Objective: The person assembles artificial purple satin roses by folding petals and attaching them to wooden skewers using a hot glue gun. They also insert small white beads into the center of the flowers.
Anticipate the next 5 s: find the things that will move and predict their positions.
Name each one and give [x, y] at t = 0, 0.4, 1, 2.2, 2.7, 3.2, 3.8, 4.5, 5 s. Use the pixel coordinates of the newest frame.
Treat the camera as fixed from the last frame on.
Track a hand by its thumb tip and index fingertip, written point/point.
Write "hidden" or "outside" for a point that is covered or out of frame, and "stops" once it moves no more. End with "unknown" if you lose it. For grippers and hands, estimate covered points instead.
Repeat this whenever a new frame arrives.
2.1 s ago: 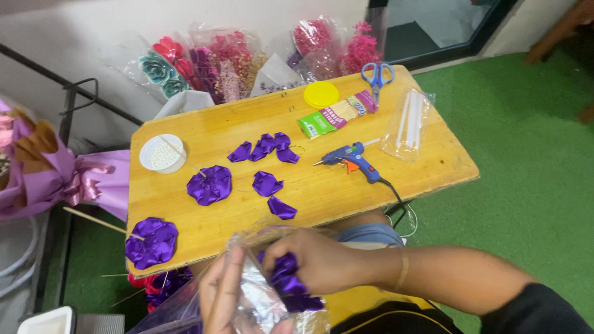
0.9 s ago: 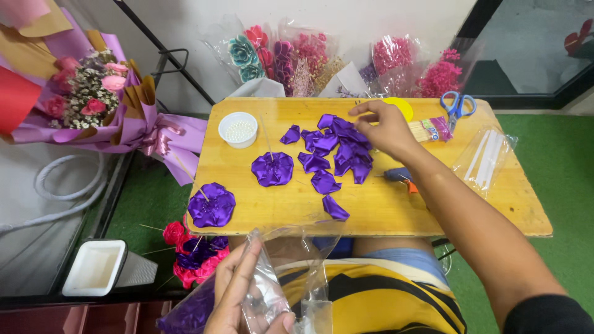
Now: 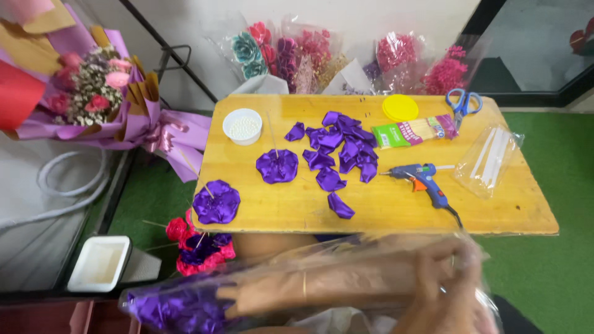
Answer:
clear plastic bag: [306, 283] [260, 277] [251, 272] [198, 316] [197, 304] [195, 293] stops
bunch of purple satin petals: [190, 308] [232, 297] [369, 143] [337, 148] [337, 148] [337, 148] [337, 148] [337, 139] [332, 142]
purple satin rose on a skewer: [278, 166] [278, 166] [278, 166] [278, 166] [278, 166] [278, 166] [278, 166] [278, 166] [252, 168]
left hand: [465, 317]/[485, 254] [346, 290]/[312, 204] [228, 275]/[198, 220] outside/[173, 304] unknown
right hand: [415, 251]/[410, 240] [322, 268]/[314, 265] [379, 149]/[386, 143] [322, 234]/[324, 227] [332, 262]/[335, 266] [340, 258]/[343, 265] [343, 235]/[333, 222] [329, 208]/[324, 201] [309, 205]/[299, 184]

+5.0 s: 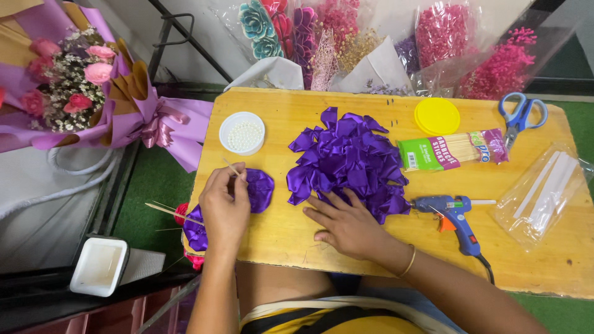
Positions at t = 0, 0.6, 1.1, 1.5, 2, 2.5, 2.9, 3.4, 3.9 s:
purple satin rose on a skewer: [252, 190] [239, 183] stops
blue hot glue gun: [449, 209] [449, 209] [449, 210] [447, 213] [461, 213] [478, 204] [484, 205] [480, 206] [480, 209]
left hand: [239, 177]/[245, 170] [214, 171]/[183, 154] [307, 231]/[313, 224] [391, 249]/[407, 224] [359, 230]/[371, 218] [350, 269]/[360, 257] [351, 285]/[375, 278] [346, 266]/[351, 253] [289, 213]/[290, 199]
right hand: [315, 237]/[306, 210] [347, 264]/[340, 246] [445, 238]/[465, 225] [452, 237]/[462, 226] [468, 240]/[473, 236] [473, 229]/[485, 219] [477, 223]/[485, 222] [474, 227]/[482, 222] [474, 228]/[476, 226]

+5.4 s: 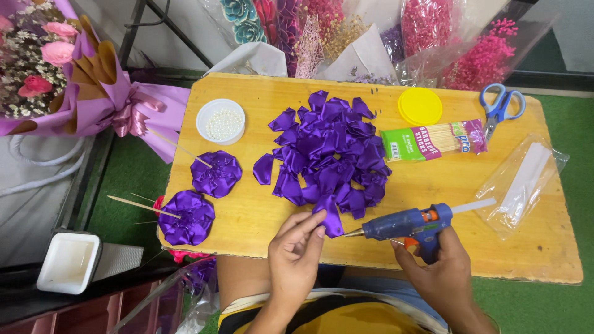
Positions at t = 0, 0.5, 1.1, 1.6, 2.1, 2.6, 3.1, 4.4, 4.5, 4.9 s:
blue hot glue gun: [416, 225] [411, 228] [414, 225] [420, 217] [424, 211] [434, 195] [443, 203] [446, 215] stops
purple satin petal: [329, 216] [334, 220] [334, 219] [341, 226] [345, 231] [347, 236] [331, 229] [320, 237] stops
left hand: [322, 228]/[326, 212] [329, 232]/[332, 215] [328, 231]/[332, 217] [334, 236]/[343, 223] [335, 240]/[347, 229] [336, 246]/[349, 234] [324, 243]/[330, 227] [315, 250]/[318, 232] stops
right hand: [396, 245]/[417, 228] [397, 245]/[417, 228] [406, 241]/[424, 219] [409, 235]/[427, 217] [414, 229]/[430, 222] [416, 224]/[442, 209] [426, 226]/[454, 214] [392, 154]/[398, 153] [394, 155]/[395, 153] [384, 164]/[385, 169]

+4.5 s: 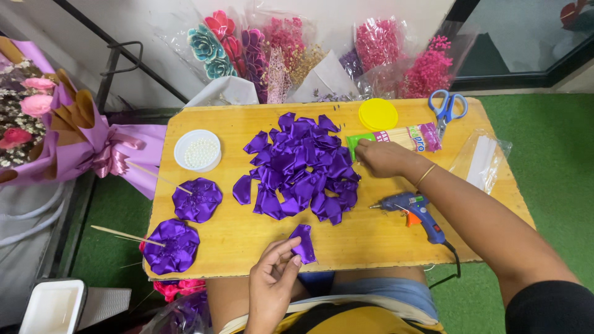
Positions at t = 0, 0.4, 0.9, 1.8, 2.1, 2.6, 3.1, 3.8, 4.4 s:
purple satin petal: [303, 244] [303, 240] [317, 248] [317, 245] [313, 244] [319, 252] [313, 248] [318, 256] [318, 254]
wooden skewer: hidden hidden [379, 248] [378, 244] [378, 241] [377, 236] [379, 243] [372, 253] [368, 276]
left hand: [299, 258]/[300, 240] [301, 254]/[301, 236] [309, 267]/[316, 244] [322, 266]/[316, 244] [322, 264]/[293, 229] [332, 275]/[307, 229] [321, 268]/[305, 229] [321, 266]/[323, 262] [324, 268]/[312, 254]
right hand: [364, 162]/[364, 160] [351, 169]/[353, 174] [356, 258]/[341, 262] [347, 260]/[340, 257] [339, 265]/[335, 257] [338, 264]/[339, 256] [341, 262]/[335, 260] [340, 260]/[334, 259] [332, 265]/[331, 267]

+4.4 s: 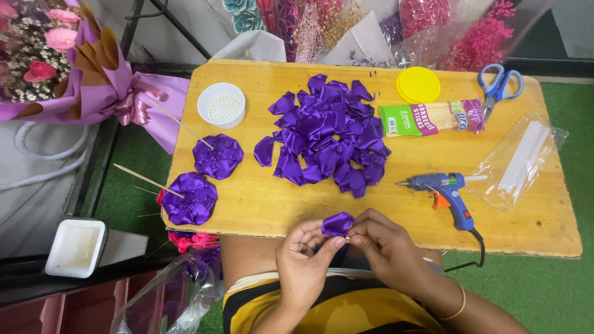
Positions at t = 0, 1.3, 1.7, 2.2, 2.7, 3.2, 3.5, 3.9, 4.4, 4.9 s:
purple satin petal: [338, 225] [342, 235] [343, 238] [342, 233] [339, 235] [344, 247] [334, 241] [340, 234] [444, 186] [459, 182]
wooden skewer: [390, 252] hidden hidden hidden hidden hidden hidden hidden [448, 210] [469, 198]
left hand: [343, 239]/[332, 223] [352, 249]/[347, 231] [351, 252]/[345, 241] [347, 251]/[340, 227] [347, 246]/[338, 222] [351, 251]/[341, 237] [348, 243]/[333, 232] [350, 243]/[337, 223] [295, 167]/[290, 142] [234, 105]/[241, 101]
right hand: [352, 237]/[350, 239] [353, 250]/[347, 258] [354, 249]/[356, 266] [353, 247]/[352, 260] [350, 247]/[351, 261] [355, 251]/[352, 262] [352, 245]/[342, 252] [354, 241]/[342, 241] [424, 217]/[424, 199] [441, 213]/[456, 204]

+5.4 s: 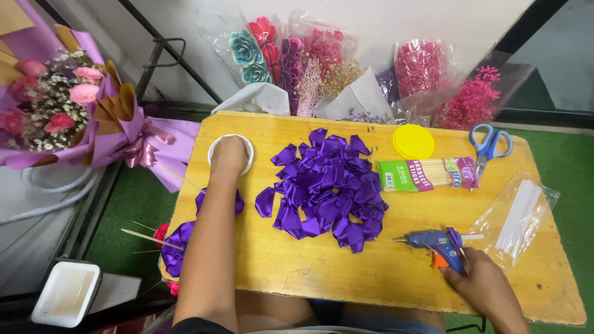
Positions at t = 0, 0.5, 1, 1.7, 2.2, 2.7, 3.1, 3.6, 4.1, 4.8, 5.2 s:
blue hot glue gun: [438, 244] [458, 243] [448, 260] [450, 269] [447, 267] [444, 266] [444, 252] [440, 240] [443, 250] stops
purple satin petal: [454, 238] [481, 243] [479, 280] [484, 287] [480, 285] [475, 285] [461, 253] [443, 272] [418, 297] [410, 300] [408, 306]
wooden skewer: [465, 259] [486, 274] hidden hidden hidden hidden hidden [503, 292] hidden hidden hidden
small white bead: hidden hidden [377, 255] [381, 264] [378, 264] [375, 262] [330, 241] [332, 264] [407, 297] [403, 302] [399, 308]
left hand: [237, 155]/[239, 156] [292, 180]/[296, 184] [376, 260]/[377, 253] [379, 269]/[380, 260] [377, 267]/[378, 258] [374, 265]/[375, 256] [330, 247]/[329, 237] [331, 267]/[336, 264] [400, 299]/[406, 294] [397, 304]/[402, 293] [395, 309]/[402, 294]
right hand: [444, 270]/[455, 262] [446, 273]/[455, 258] [447, 282]/[455, 310] [426, 286]/[439, 310] [425, 283]/[433, 300] [424, 283]/[427, 287] [430, 273]/[453, 243] [427, 256]/[453, 253] [431, 303]/[422, 308] [425, 307]/[416, 302] [424, 310]/[413, 299]

